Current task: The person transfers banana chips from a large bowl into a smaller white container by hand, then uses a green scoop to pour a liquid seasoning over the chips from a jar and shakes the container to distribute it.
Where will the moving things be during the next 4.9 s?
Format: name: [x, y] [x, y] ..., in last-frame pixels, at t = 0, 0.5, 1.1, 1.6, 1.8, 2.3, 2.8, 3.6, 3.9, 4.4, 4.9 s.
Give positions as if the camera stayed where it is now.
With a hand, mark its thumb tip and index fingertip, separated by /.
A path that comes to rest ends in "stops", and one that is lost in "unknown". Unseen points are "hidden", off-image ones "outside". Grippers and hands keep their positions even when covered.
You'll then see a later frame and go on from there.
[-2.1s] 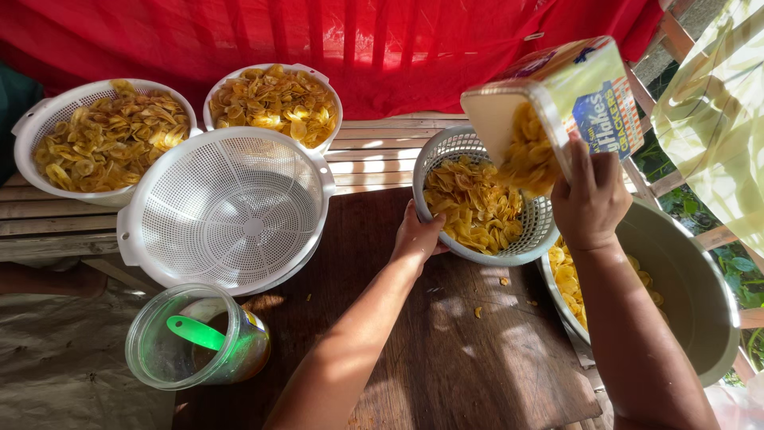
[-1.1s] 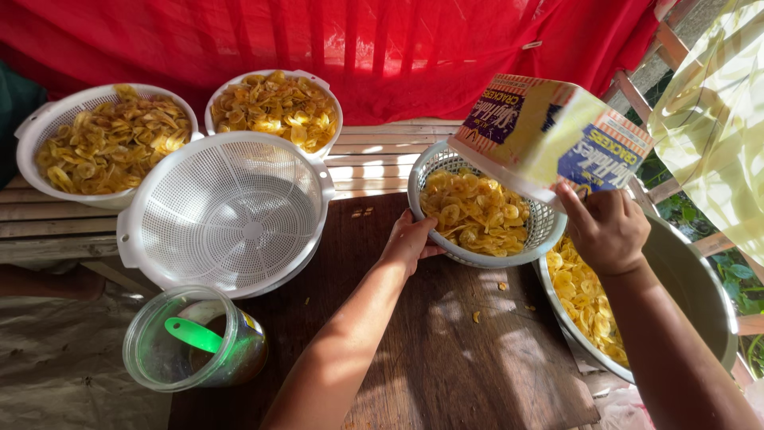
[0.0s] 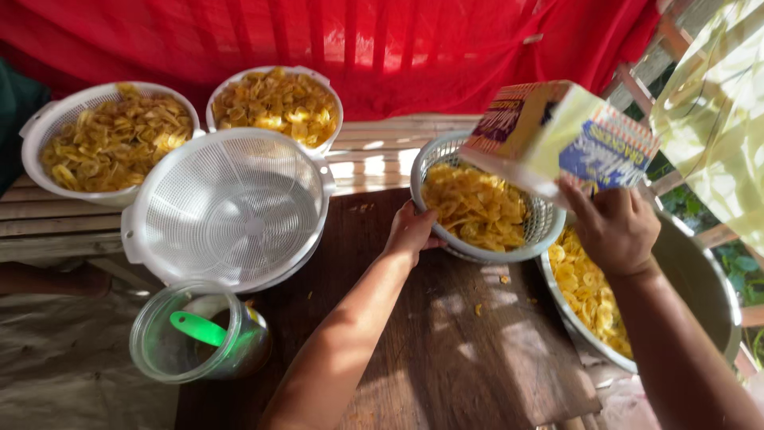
white square SkyFlakes cracker tub: [559, 141] [570, 137] [594, 137] [372, 314] [377, 307] [382, 303] [382, 302] [402, 302] stops
handful of banana chips: hidden hidden hidden hidden hidden hidden [565, 270] [629, 235] [495, 243] [392, 310] [392, 310]
left hand: [435, 209]/[434, 202] [437, 206]/[434, 206] [418, 205]/[398, 188] [313, 333]/[290, 294] [320, 322]/[300, 287] [324, 316]/[305, 280] [326, 313]/[307, 275] [347, 306]/[329, 268] [356, 309]/[336, 270] [352, 304]/[332, 266] [353, 308]/[335, 273]
right hand: [581, 194]/[561, 178] [604, 198]/[581, 183] [633, 199]/[677, 148] [555, 244]/[553, 225] [570, 227]/[593, 227] [544, 280]/[554, 246] [544, 283]/[551, 254] [612, 218]/[610, 206] [477, 234]/[471, 201] [473, 260]/[459, 246] [569, 277]/[591, 284]

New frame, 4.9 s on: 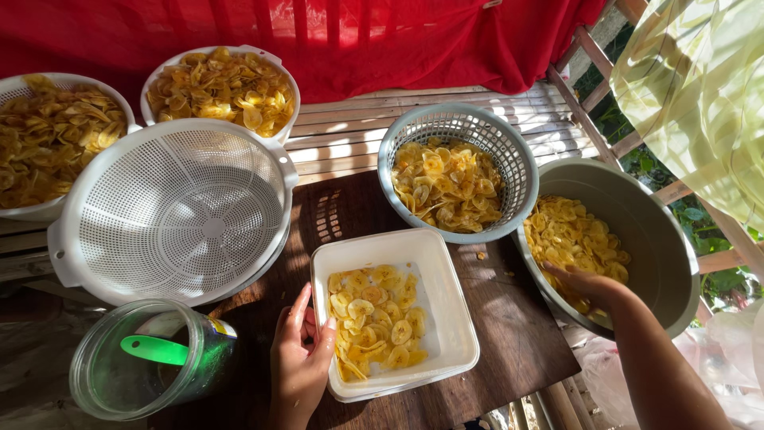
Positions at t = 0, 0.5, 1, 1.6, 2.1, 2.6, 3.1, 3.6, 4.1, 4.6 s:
white square SkyFlakes cracker tub: [392, 313] [396, 314] [392, 308] [393, 307] [392, 309] [397, 308] [404, 308] [377, 307] stops
handful of banana chips: hidden hidden hidden hidden [554, 244] [586, 198] [381, 305] stops
left hand: [333, 327]/[309, 289] [331, 332]/[309, 293] [328, 332]/[305, 294] [329, 332]/[307, 292] [329, 327]/[308, 289] [338, 321]/[313, 284] [343, 318]/[320, 281] [315, 325]/[292, 286] stops
right hand: [551, 263]/[571, 267] [560, 209]/[596, 210] [516, 229]/[536, 194] [517, 251]/[530, 224] [546, 240]/[546, 233] [586, 196]/[573, 173] [415, 308]/[392, 265] [564, 258]/[577, 271] [550, 295]/[556, 262] [560, 282]/[571, 260]

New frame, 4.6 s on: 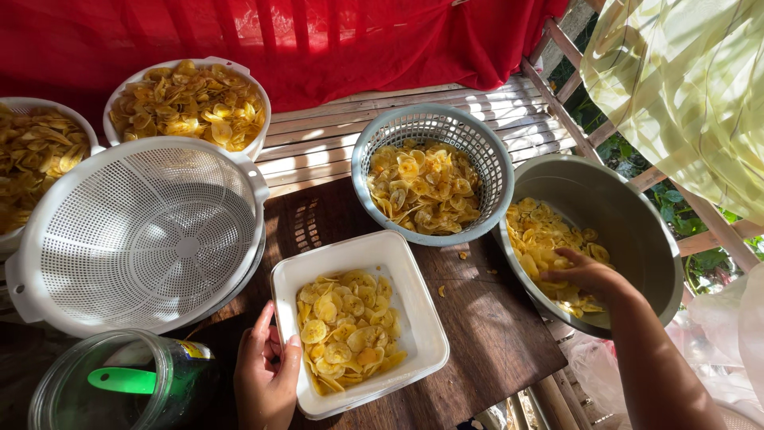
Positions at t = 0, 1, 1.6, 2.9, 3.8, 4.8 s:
white square SkyFlakes cracker tub: [357, 321] [383, 324] [369, 323] [355, 334] stops
green plastic scoop: [131, 381] [131, 381] [131, 381] [154, 368] hidden [261, 349]
clear plastic jar of seasoning: [122, 385] [122, 385] [122, 385] [160, 367] [231, 359] [245, 351]
handful of banana chips: [566, 279] [416, 278] [356, 329] hidden hidden hidden
left hand: [298, 343]/[272, 305] [324, 336]/[298, 296] [305, 337]/[278, 301] [76, 390]/[69, 352] [177, 372]/[170, 334] [187, 366]/[178, 332]
right hand: [545, 276]/[554, 253] [419, 285]/[398, 248] [470, 297]/[467, 277] outside [241, 375]/[238, 368] [248, 375]/[235, 372]

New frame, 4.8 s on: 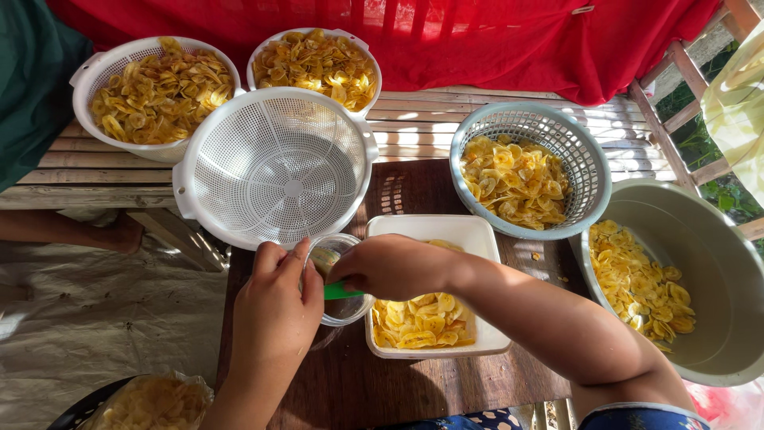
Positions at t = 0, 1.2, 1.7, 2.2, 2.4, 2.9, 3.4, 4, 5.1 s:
green plastic scoop: [338, 289] [453, 277] [360, 274] [339, 282] [331, 285] [360, 277] [456, 249] [400, 271] [358, 286]
right hand: [348, 292]/[336, 289] [517, 319]/[487, 285] [423, 279]/[404, 266] [331, 288]/[327, 290] [337, 278]/[327, 277] [422, 262]/[406, 260] [506, 264]/[493, 246] [470, 274]/[454, 260] [426, 271]/[406, 266]

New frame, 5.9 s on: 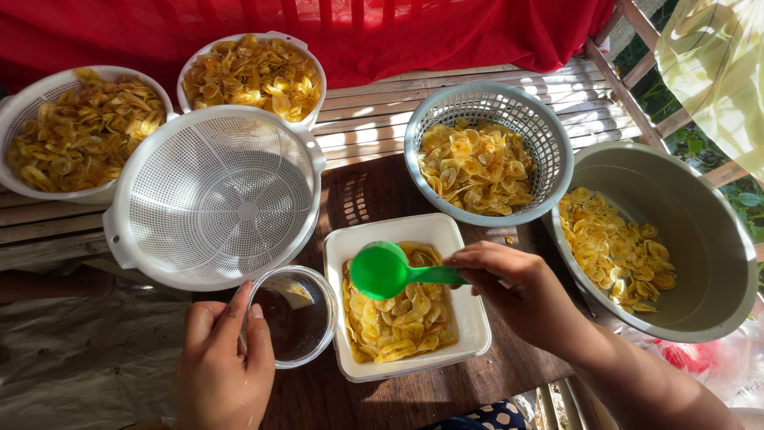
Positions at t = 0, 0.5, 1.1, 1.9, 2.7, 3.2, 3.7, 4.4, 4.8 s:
white square SkyFlakes cracker tub: [405, 297] [405, 297] [405, 297] [405, 297] [401, 298] [411, 308] [398, 314] [395, 315] [391, 308]
green plastic scoop: [395, 272] [280, 295] [357, 284] [238, 311] [215, 325] stops
clear plastic jar of seasoning: [289, 318] [274, 331] [249, 327] [232, 324] [184, 335] stops
left hand: [260, 314]/[250, 285] [259, 320]/[245, 291] [215, 321]/[207, 293] [183, 314]/[179, 290] [121, 337]/[93, 317] [330, 351]/[316, 307] [325, 354]/[313, 312] [324, 350]/[316, 315] [319, 348]/[307, 315]
right hand: [467, 279]/[449, 259] [300, 335]/[290, 333] [420, 269]/[403, 264] [311, 358]/[263, 334] [458, 301]/[465, 260] [479, 321]/[497, 275] [465, 311]/[473, 263] [464, 308]/[464, 263] [467, 312]/[471, 264]

